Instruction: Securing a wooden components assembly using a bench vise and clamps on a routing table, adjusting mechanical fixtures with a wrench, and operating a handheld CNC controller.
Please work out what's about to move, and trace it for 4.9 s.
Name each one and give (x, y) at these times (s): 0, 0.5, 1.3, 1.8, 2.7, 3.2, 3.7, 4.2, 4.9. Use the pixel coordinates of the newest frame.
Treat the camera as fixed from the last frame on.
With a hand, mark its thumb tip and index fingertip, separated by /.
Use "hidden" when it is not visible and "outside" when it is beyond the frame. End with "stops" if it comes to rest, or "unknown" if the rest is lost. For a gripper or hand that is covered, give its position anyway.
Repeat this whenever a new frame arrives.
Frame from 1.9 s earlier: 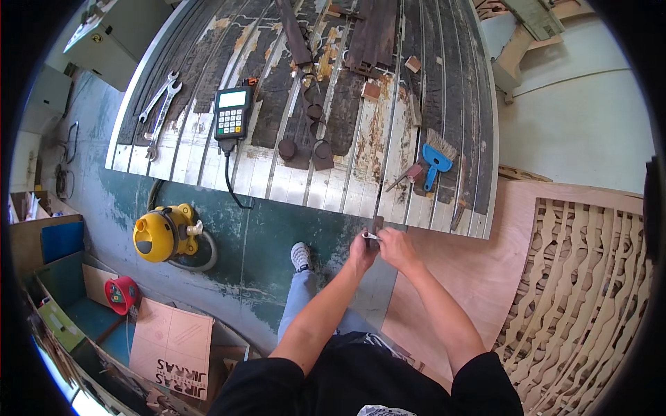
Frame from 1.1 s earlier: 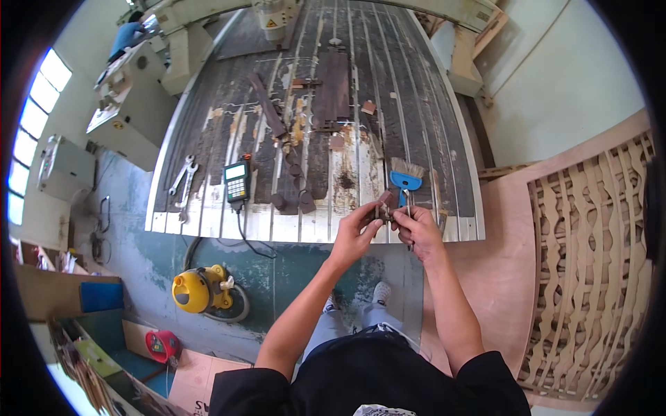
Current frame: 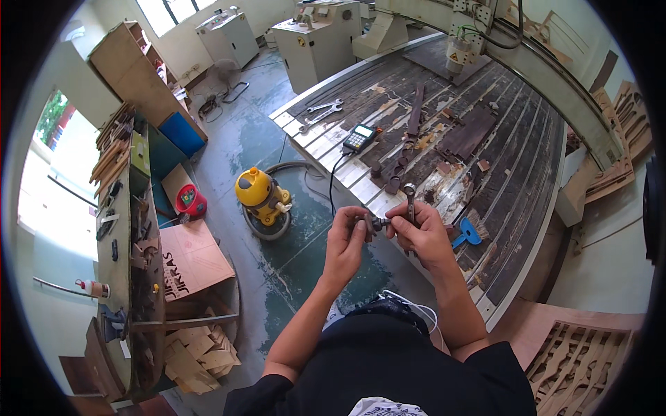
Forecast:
metal hold-down clamp with bolt: (375, 225) (322, 235) (204, 346) (153, 387) (118, 349) stops
small silver combination wrench: (410, 211) (356, 220) (197, 299) (164, 318) (153, 313) (122, 341) (127, 338) (132, 335) (153, 343)
bench vise's steel handle: hidden hidden (123, 327) (123, 327) (135, 324) (100, 343) (138, 329) (108, 335) (130, 338)
left hand: (364, 222)/(366, 208) (321, 230)/(317, 221) (203, 338)/(202, 341) (149, 380)/(152, 381) (118, 344)/(119, 344) stops
right hand: (393, 217)/(388, 214) (342, 229)/(341, 226) (197, 308)/(200, 309) (158, 323)/(167, 328) (153, 314)/(146, 307) (122, 337)/(115, 332) (161, 333)/(154, 326) (131, 332)/(128, 333) (154, 342)/(149, 339)

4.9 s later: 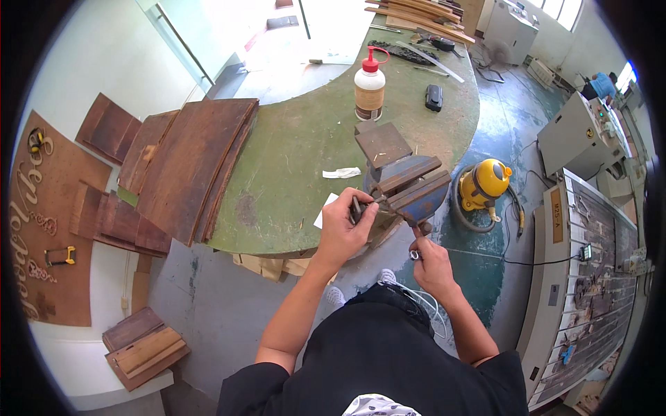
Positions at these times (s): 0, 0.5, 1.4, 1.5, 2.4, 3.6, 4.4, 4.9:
small silver combination wrench: (414, 255) (436, 247) (439, 234) (445, 233) (450, 233) (403, 204) (381, 174) (379, 129)
bench vise's steel handle: (419, 233) (421, 230) (432, 223) (432, 224) (432, 234) hidden hidden (433, 225)
right hand: (421, 257)/(414, 245) (434, 250)/(430, 241) (451, 223)/(446, 202) (451, 224)/(450, 204) (448, 216)/(438, 220) (408, 199)/(412, 199) (352, 150)/(365, 167) (357, 84)/(365, 101)

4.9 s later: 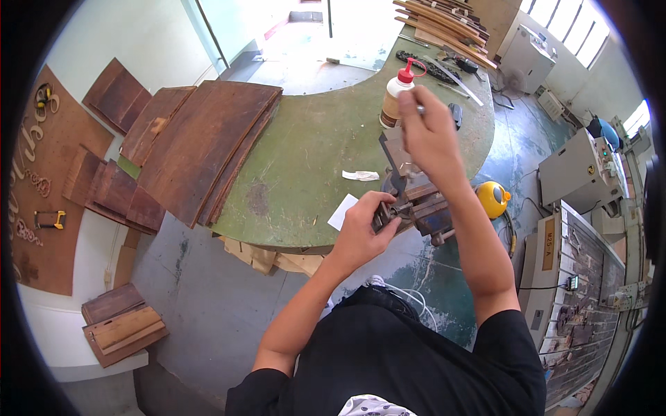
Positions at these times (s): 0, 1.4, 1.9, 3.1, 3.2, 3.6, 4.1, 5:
small silver combination wrench: (412, 140) (400, 213) (405, 216) (438, 187) (428, 181) (421, 177) (442, 181) (486, 191)
right hand: (399, 95)/(401, 111) (412, 224)/(399, 211) (412, 224)/(408, 217) (445, 145)/(438, 168) (434, 131)/(427, 155) (417, 128)/(415, 151) (440, 139)/(436, 161) (479, 169)/(469, 189)

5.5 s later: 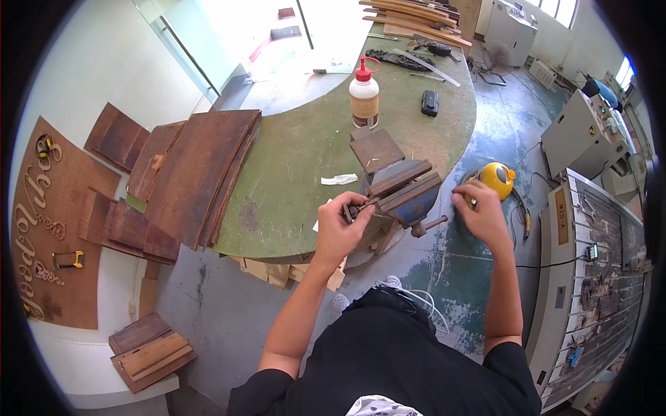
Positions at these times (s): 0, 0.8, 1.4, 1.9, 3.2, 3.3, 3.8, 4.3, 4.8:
metal hold-down clamp with bolt: (353, 211) (343, 216) (348, 217) (405, 260) (560, 343) (559, 336) (548, 330) (545, 336) (544, 336)
small silver combination wrench: (470, 201) (457, 212) (413, 267) (447, 313) (553, 362) (553, 350) (537, 336) stops
left hand: (371, 207)/(365, 204) (363, 215)/(357, 208) (368, 214)/(362, 208) (416, 253)/(419, 244) (558, 345)/(560, 341) (558, 338)/(558, 335) (548, 329)/(550, 327) stops
right hand: (459, 192)/(462, 192) (440, 215)/(448, 218) (398, 269)/(390, 246) (419, 301)/(439, 275) (555, 354)/(559, 352) (556, 342)/(557, 339) (544, 334)/(545, 333) stops

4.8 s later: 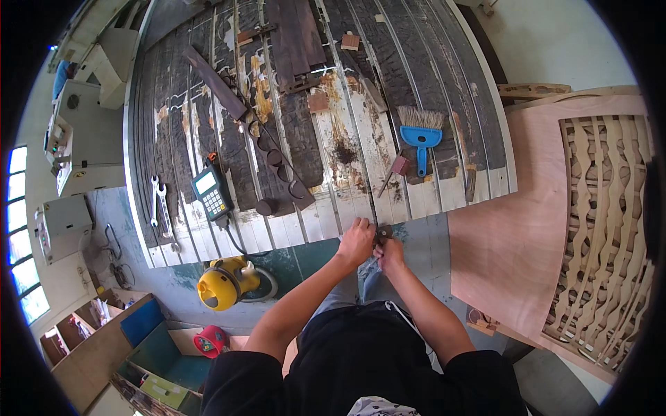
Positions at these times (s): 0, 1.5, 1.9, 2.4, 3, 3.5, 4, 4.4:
metal hold-down clamp with bolt: (382, 235) (349, 99) (340, 66) (338, 56) (326, 44) (327, 25) stops
small silver combination wrench: (378, 265) (373, 98) hidden hidden hidden hidden hidden hidden
long file with wooden handle: (367, 85) (366, 66) (407, 64) (398, 48) stops
left hand: (371, 241)/(370, 232) (330, 104)/(333, 101) (323, 70)/(326, 67) (326, 59)/(327, 54) (326, 60)/(310, 33) (324, 42)/(315, 47) stops
right hand: (380, 235)/(378, 234) (378, 99)/(384, 90) (384, 66)/(389, 50) (364, 53)/(357, 38) (339, 46)/(338, 40) (338, 31)/(341, 24) stops

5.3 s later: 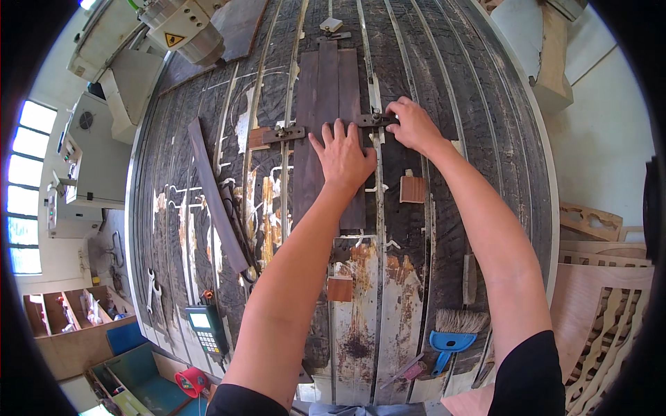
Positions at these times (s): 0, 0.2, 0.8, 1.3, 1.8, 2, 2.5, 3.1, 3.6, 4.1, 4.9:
small square wooden block: (413, 189) (413, 189) (406, 190) (413, 125) (407, 122) (405, 122) (403, 123) (402, 125) (399, 124) (395, 120) hidden
dark wooden strip: (350, 116) (347, 114) (351, 172) stops
left hand: (364, 150)/(349, 121) (362, 147)/(349, 118) (369, 133)/(368, 116) (375, 130)/(372, 112) unknown
right hand: (388, 128)/(390, 116) (387, 128)/(387, 116) (410, 195)/(410, 160) (417, 135)/(412, 115) (411, 133)/(404, 111) (410, 135)/(402, 112) (406, 136)/(402, 113) (403, 134)/(402, 116) (399, 132)/(397, 111) (390, 130)/(396, 106) (386, 120)/(385, 116)

